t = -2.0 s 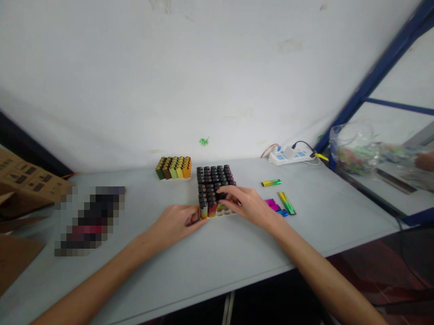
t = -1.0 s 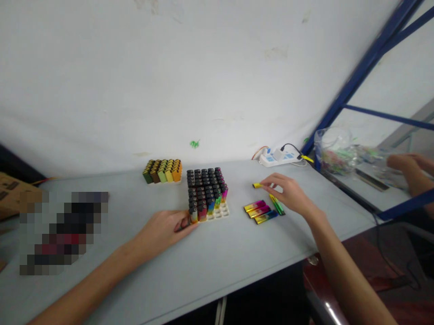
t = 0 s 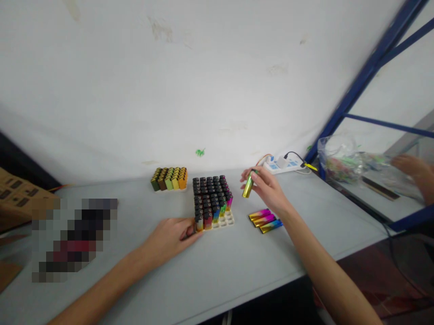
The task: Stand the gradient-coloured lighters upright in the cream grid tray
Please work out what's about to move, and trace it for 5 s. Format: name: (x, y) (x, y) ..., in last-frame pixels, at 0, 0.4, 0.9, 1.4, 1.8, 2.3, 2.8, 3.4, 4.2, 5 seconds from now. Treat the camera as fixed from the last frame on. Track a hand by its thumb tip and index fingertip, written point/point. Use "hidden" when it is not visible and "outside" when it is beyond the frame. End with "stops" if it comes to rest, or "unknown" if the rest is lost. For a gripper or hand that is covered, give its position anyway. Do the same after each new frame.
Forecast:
green-gold gradient lighter: (249, 185) (250, 185) (254, 188) (234, 204) (227, 213) (223, 213) stops
left hand: (200, 231)/(186, 239) (201, 231)/(187, 238) (200, 231)/(187, 238) (200, 231)/(186, 238) (200, 231)/(186, 237) (201, 231)/(187, 238) (201, 232)/(184, 233) (209, 178)/(207, 179) (211, 172)/(208, 177) (215, 178)/(211, 183)
right hand: (250, 174)/(248, 176) (244, 182)/(246, 193) (244, 184)/(248, 194) (236, 199)/(234, 198) (229, 211)/(226, 209) (221, 216)/(224, 211) (225, 216)/(223, 194) (213, 180)/(212, 184) (216, 169)/(215, 176) (214, 177)/(214, 180)

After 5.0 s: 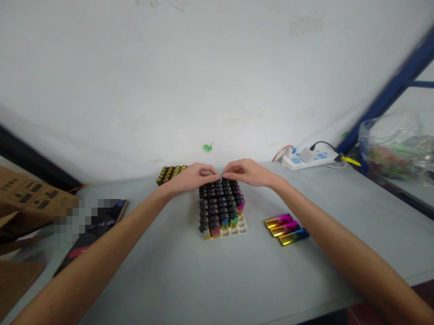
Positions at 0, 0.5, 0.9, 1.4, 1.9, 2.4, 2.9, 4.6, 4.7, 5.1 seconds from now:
green-gold gradient lighter: (313, 226) (313, 226) (313, 226) (313, 226) (313, 226) (313, 226) (319, 226) (269, 208) (267, 201) (239, 229)
blue-gold gradient lighter: (294, 237) (294, 237) (294, 237) (294, 237) (285, 231) (290, 242) (290, 242) hidden hidden hidden
left hand: (224, 178)/(220, 182) (223, 179)/(219, 187) (223, 174)/(220, 180) (186, 204)/(189, 187) (187, 214)/(187, 205) (189, 219)/(190, 214) (189, 219)/(185, 226) (193, 223)/(188, 237) (194, 224)/(189, 237) (195, 227)/(189, 240)
right hand: (223, 177)/(223, 179) (221, 177)/(224, 184) (220, 175)/(226, 186) (295, 220)/(289, 210) (298, 233)/(296, 230) (322, 233)/(313, 220) (306, 225)/(300, 222) (254, 198)/(257, 207) (258, 198)/(253, 201) (246, 219)/(245, 217)

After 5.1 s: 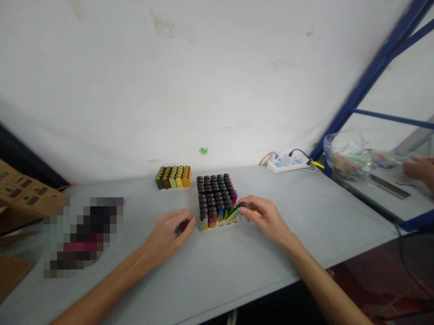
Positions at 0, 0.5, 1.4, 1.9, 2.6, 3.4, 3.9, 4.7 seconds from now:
blue-gold gradient lighter: hidden hidden (273, 224) (261, 208) (250, 205) (254, 207) (224, 217) (221, 217)
left hand: (195, 218)/(188, 231) (202, 233)/(194, 238) (205, 229)/(194, 236) stops
right hand: (239, 208)/(238, 209) (228, 219)/(230, 217) (271, 228)/(268, 223) (253, 211)/(252, 208) (250, 198)/(248, 214) (257, 194)/(241, 203) (226, 219)/(228, 215) (250, 200)/(246, 195)

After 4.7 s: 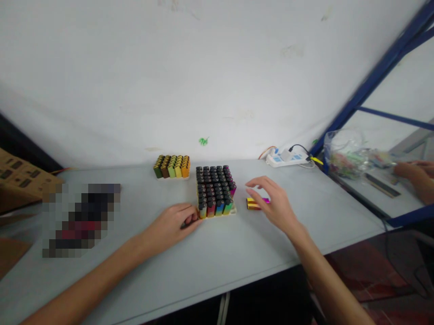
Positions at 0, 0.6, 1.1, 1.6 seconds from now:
pink-gold gradient lighter: (254, 207) (259, 201) (255, 194) (245, 200)
pink-gold gradient lighter: (257, 200) (256, 197) (256, 189) (261, 198)
right hand: (248, 192)/(245, 187) (258, 204)/(254, 201) (258, 197)/(251, 194) (242, 201)/(237, 202)

